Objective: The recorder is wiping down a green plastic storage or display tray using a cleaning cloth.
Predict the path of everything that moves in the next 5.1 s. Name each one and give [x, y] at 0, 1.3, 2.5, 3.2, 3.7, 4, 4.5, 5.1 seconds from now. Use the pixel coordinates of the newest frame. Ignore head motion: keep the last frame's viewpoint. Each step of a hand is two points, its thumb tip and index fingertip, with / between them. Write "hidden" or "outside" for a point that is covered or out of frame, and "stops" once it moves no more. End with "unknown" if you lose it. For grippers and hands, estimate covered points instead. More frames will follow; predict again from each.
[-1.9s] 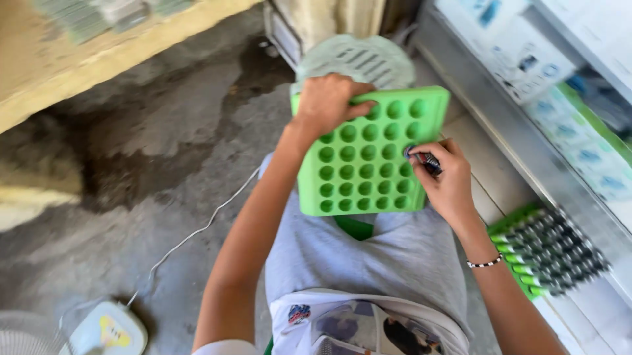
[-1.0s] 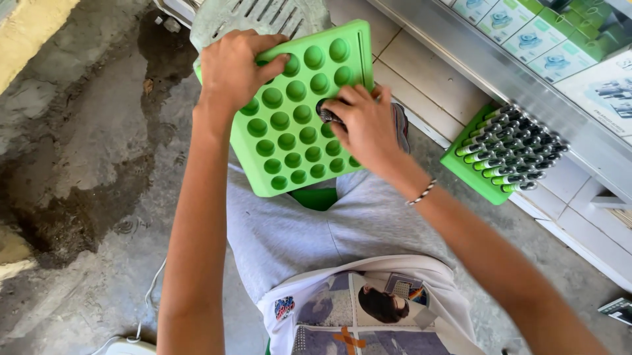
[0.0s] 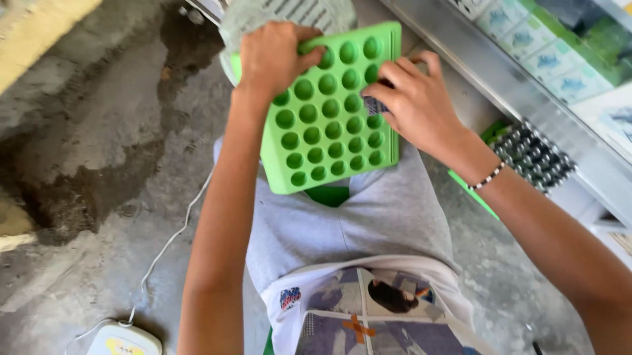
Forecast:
green plastic tray with round wells: [323, 109] [327, 103] [324, 102] [336, 106] [324, 105] [321, 109] [318, 118] [237, 144]
striped multicolored cleaning cloth: [379, 103] [364, 108] [365, 105] [376, 118] [365, 104] [360, 107] [360, 121] [300, 168]
left hand: [319, 52]/[313, 33] [322, 48]/[320, 28] [320, 50]/[318, 26] [338, 50]/[336, 29] [319, 50]/[315, 31] [315, 56]/[310, 37] [293, 67]/[291, 50] [182, 101]/[172, 79]
right hand: [386, 105]/[370, 93] [364, 97]/[356, 91] [362, 110]/[359, 96] [383, 131]/[370, 105] [379, 119]/[356, 90] [370, 111]/[350, 100] [340, 133]/[345, 113] [243, 142]/[264, 148]

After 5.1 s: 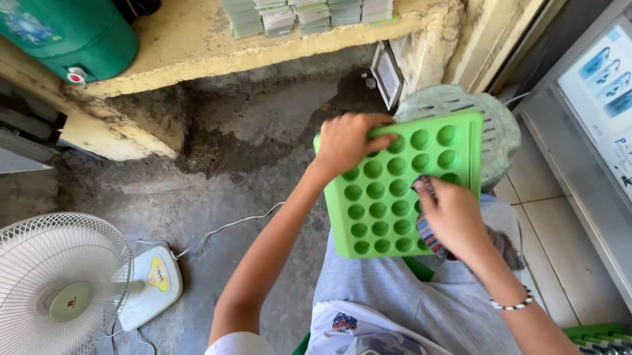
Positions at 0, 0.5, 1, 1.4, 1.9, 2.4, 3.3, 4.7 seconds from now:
green plastic tray with round wells: [401, 185] [405, 154] [421, 167] [438, 169] [450, 168] [491, 152] [502, 170] [506, 173]
striped multicolored cleaning cloth: [444, 229] [505, 222] [522, 183] [497, 203] [480, 214] [543, 217] [528, 234] [514, 196]
left hand: [390, 140]/[389, 124] [350, 165]/[336, 157] [355, 189]/[362, 164] [367, 201]/[363, 159] [379, 201]/[373, 152] [431, 186]/[414, 143] [424, 196]/[430, 149] [438, 195]/[443, 148]
right hand: [416, 187]/[422, 200] [502, 190]/[500, 161] [504, 186]/[508, 172] [462, 185]/[459, 169] [466, 176]/[460, 165] [489, 152]/[490, 138] [523, 170]/[516, 150] [520, 197]/[506, 173]

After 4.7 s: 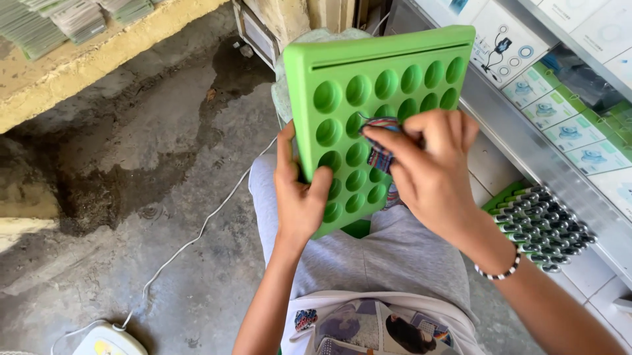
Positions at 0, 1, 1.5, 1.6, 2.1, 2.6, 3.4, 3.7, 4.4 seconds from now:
green plastic tray with round wells: [373, 125] [383, 130] [362, 125] [361, 120] [384, 127] [388, 128] [387, 124] [389, 125] [384, 161]
striped multicolored cleaning cloth: [387, 150] [401, 152] [436, 193] [511, 212] [550, 257] [466, 206] [448, 200] [448, 231] [461, 189]
left hand: [321, 175]/[303, 122] [321, 181]/[307, 122] [285, 140]/[286, 85] [272, 132]/[283, 78] [272, 155]/[283, 91] [337, 132]/[355, 75] [390, 90]/[389, 67] [394, 86]/[384, 79] [403, 105]/[409, 93]
right hand: [393, 147]/[370, 129] [402, 139]/[383, 129] [464, 175]/[446, 165] [558, 191]/[538, 167] [590, 231]/[588, 177] [487, 184]/[475, 165] [415, 144]/[416, 135] [445, 218]/[436, 213] [441, 173]/[433, 166]

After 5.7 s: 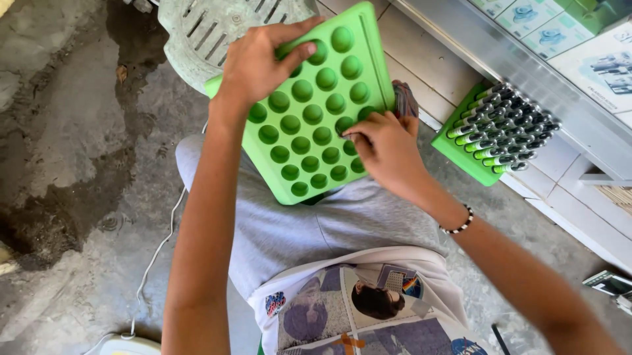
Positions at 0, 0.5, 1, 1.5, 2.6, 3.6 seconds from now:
green plastic tray with round wells: [306, 106] [307, 107] [308, 108] [304, 110] [302, 110] [321, 102]
striped multicolored cleaning cloth: [397, 108] [367, 168] [350, 179] [363, 178] [368, 159] [368, 151]
left hand: [311, 49]/[315, 20] [292, 64]/[294, 31] [309, 57]/[312, 26] [300, 58]/[303, 24] [302, 53]/[305, 23] [348, 40]/[356, 8]
right hand: [356, 141]/[346, 139] [344, 133]/[339, 130] [346, 150]/[342, 138] [392, 194]/[381, 176] [362, 139]/[357, 131] [345, 165]/[354, 129]

